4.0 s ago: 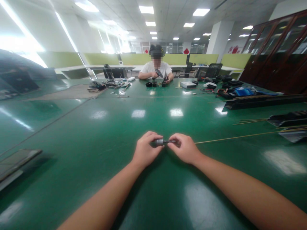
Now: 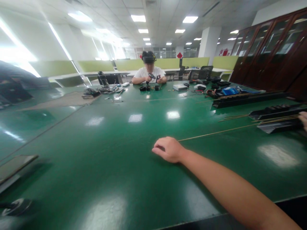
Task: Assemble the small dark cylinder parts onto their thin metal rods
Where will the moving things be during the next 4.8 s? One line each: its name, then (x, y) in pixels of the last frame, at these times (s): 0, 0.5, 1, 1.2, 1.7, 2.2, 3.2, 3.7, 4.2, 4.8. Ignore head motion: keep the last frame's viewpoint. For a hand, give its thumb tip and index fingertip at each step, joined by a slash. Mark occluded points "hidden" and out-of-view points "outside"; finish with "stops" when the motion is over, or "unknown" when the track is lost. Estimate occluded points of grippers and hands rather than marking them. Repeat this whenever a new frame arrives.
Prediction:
small dark cylinder part with metal collar and shaft: (17, 206) (60, 179) (82, 165) (130, 143) (149, 141) (152, 143) stops
right hand: (153, 151)/(156, 151) (153, 152)/(156, 151) (161, 138)/(166, 144) (166, 129)/(169, 136) (172, 137)/(166, 129) (164, 145)/(159, 137) (162, 144)/(159, 132) (162, 144)/(158, 134) stops

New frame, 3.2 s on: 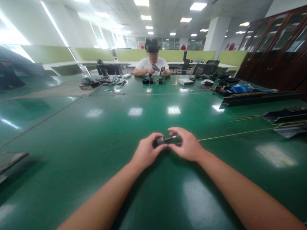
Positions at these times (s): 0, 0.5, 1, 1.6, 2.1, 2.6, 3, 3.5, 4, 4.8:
right hand: (172, 145)/(168, 132) (171, 145)/(167, 134) (170, 146)/(167, 136) (170, 146)/(167, 136) (172, 145)/(168, 140) (170, 147)/(168, 144) (170, 146)/(168, 144) (171, 146)/(169, 144) (171, 145)/(170, 143) (173, 144)/(172, 142)

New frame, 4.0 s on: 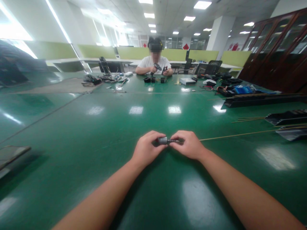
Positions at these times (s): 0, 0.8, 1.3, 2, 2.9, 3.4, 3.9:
small dark cylinder part with metal collar and shaft: (163, 141) (162, 139) (161, 138) (158, 136) hidden hidden outside
left hand: (166, 144)/(166, 138) (164, 143)/(165, 136) (163, 143)/(163, 135) (162, 140)/(159, 134) unknown
right hand: (172, 144)/(170, 142) (173, 142)/(172, 141) (174, 141)/(173, 140) (177, 138)/(177, 136) stops

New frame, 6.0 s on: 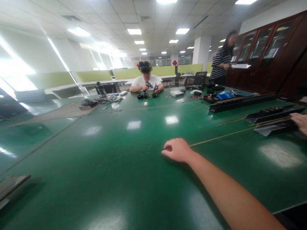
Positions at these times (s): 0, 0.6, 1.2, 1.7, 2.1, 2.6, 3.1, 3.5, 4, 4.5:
small dark cylinder part with metal collar and shaft: hidden (133, 147) (150, 150) (149, 151) (149, 151) (145, 146) (144, 144) (150, 147) (151, 151) (152, 152)

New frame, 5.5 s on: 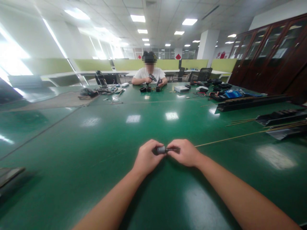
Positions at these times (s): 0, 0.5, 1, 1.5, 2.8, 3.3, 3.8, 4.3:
small dark cylinder part with metal collar and shaft: (161, 150) (161, 149) (161, 149) (161, 150) (159, 149) (158, 149) (157, 149) (156, 147)
left hand: (164, 153)/(163, 148) (163, 151)/(163, 147) (162, 151)/(163, 148) (163, 151)/(163, 148) (161, 151)/(160, 148) (161, 151)/(160, 148) (160, 151)/(159, 147) (159, 149)/(157, 146)
right hand: (170, 153)/(167, 151) (168, 152)/(168, 151) (168, 152)/(168, 151) (169, 152)/(169, 150) (172, 151)/(171, 149) (173, 150)/(172, 149) stops

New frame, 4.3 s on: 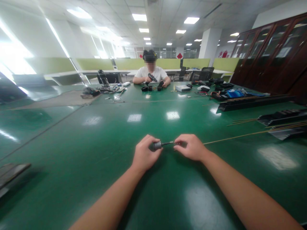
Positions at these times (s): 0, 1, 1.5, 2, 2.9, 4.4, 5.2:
small dark cylinder part with metal collar and shaft: (157, 145) hidden hidden outside hidden (76, 165) (161, 155)
right hand: (175, 147)/(175, 146) (174, 147)/(174, 146) (174, 147)/(174, 146) (171, 145)/(171, 148) (167, 157)/(172, 156) (168, 158)/(172, 156) (167, 160)/(170, 157)

